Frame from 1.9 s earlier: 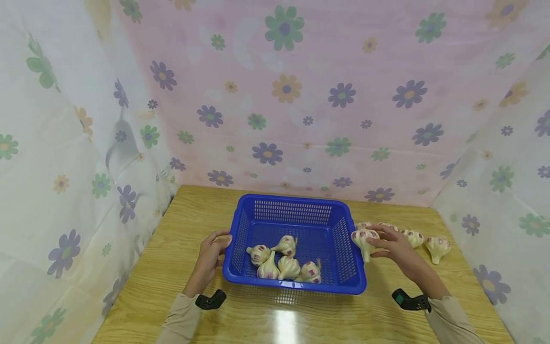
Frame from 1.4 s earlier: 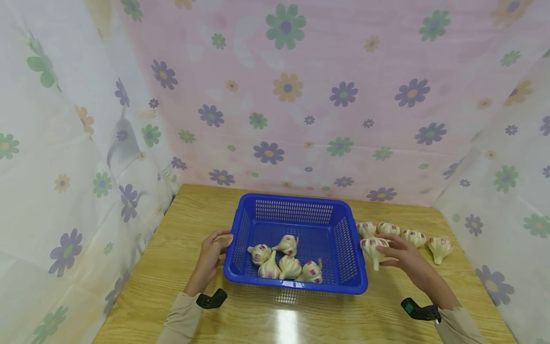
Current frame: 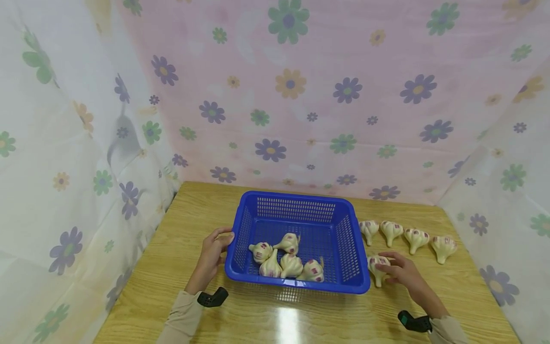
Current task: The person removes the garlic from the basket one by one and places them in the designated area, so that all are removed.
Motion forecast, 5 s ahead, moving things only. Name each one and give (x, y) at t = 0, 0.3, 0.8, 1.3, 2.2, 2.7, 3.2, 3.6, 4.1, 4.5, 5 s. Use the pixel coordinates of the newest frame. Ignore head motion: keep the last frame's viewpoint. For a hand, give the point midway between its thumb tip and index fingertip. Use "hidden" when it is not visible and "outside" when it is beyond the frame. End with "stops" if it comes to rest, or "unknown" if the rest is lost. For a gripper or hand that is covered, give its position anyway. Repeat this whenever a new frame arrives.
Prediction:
right hand: (384, 260) (385, 260) (386, 260) (388, 257) (398, 247) (386, 236) (363, 230) (346, 228) (326, 229) (313, 228) (300, 229)

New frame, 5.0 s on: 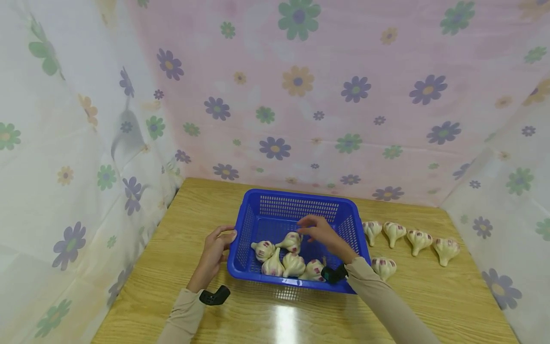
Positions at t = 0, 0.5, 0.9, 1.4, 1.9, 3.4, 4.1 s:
white garlic bulb with purple marks: (291, 242) (291, 242) (291, 242) (292, 241) (299, 238) (329, 229) (347, 229)
right hand: (303, 229) (294, 233) (292, 235) (293, 235) (302, 231) (335, 221) (354, 220)

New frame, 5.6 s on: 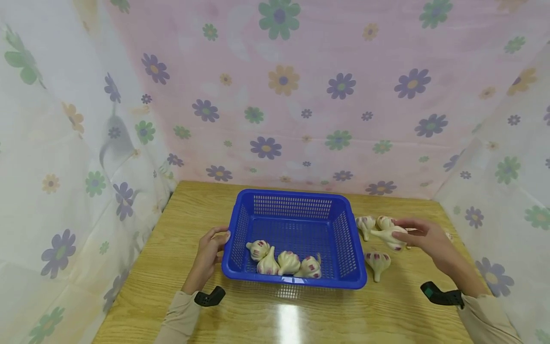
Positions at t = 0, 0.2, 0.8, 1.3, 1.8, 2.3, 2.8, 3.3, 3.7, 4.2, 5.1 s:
white garlic bulb with purple marks: (393, 237) (401, 241) (417, 257) (411, 271) (405, 270) (403, 267) (405, 269) (400, 265) (401, 263) (406, 262) (405, 264)
right hand: (402, 229) (409, 233) (423, 248) (414, 260) (405, 263) (405, 256) (408, 259) (405, 259) (408, 260) (412, 261) (404, 240)

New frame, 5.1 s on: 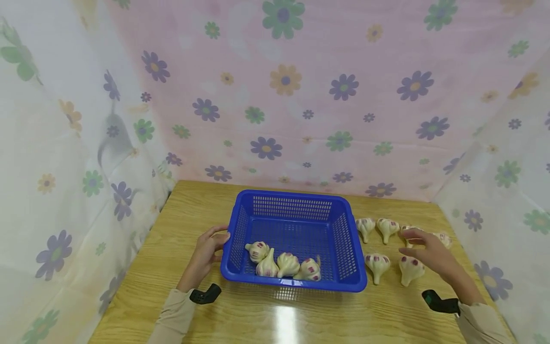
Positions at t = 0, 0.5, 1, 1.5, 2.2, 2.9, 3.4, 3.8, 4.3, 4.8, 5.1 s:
white garlic bulb with purple marks: (308, 269) (308, 269) (308, 269) (308, 269) (308, 269) (308, 269) (308, 269) (308, 270) (310, 270) (314, 270) (320, 261)
right hand: (404, 243) (374, 238) (355, 236) (338, 233) (323, 244) (314, 248) (309, 259) (310, 267) (314, 269) (319, 269) (325, 260)

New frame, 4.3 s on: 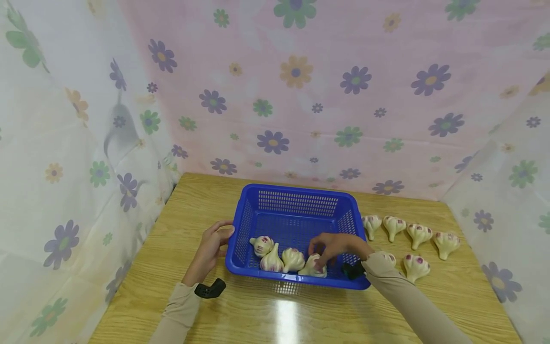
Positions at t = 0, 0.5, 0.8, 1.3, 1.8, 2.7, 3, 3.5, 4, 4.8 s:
white garlic bulb with purple marks: (315, 266) (319, 266) (325, 258) (337, 250) (348, 248) (377, 253) (384, 252) (403, 259) (418, 265) (444, 273)
right hand: (319, 265) (324, 265) (330, 257) (341, 248) (352, 244) (381, 248) (388, 247) (407, 253) (421, 255) (445, 264)

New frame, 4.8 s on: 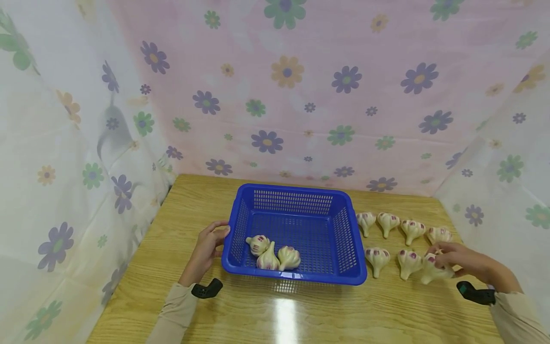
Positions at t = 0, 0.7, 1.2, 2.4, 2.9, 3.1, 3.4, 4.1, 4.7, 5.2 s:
right hand: (437, 258) (443, 257) (445, 255) (430, 239) (402, 230) (390, 225) (380, 222) (335, 226) (304, 241) (290, 243)

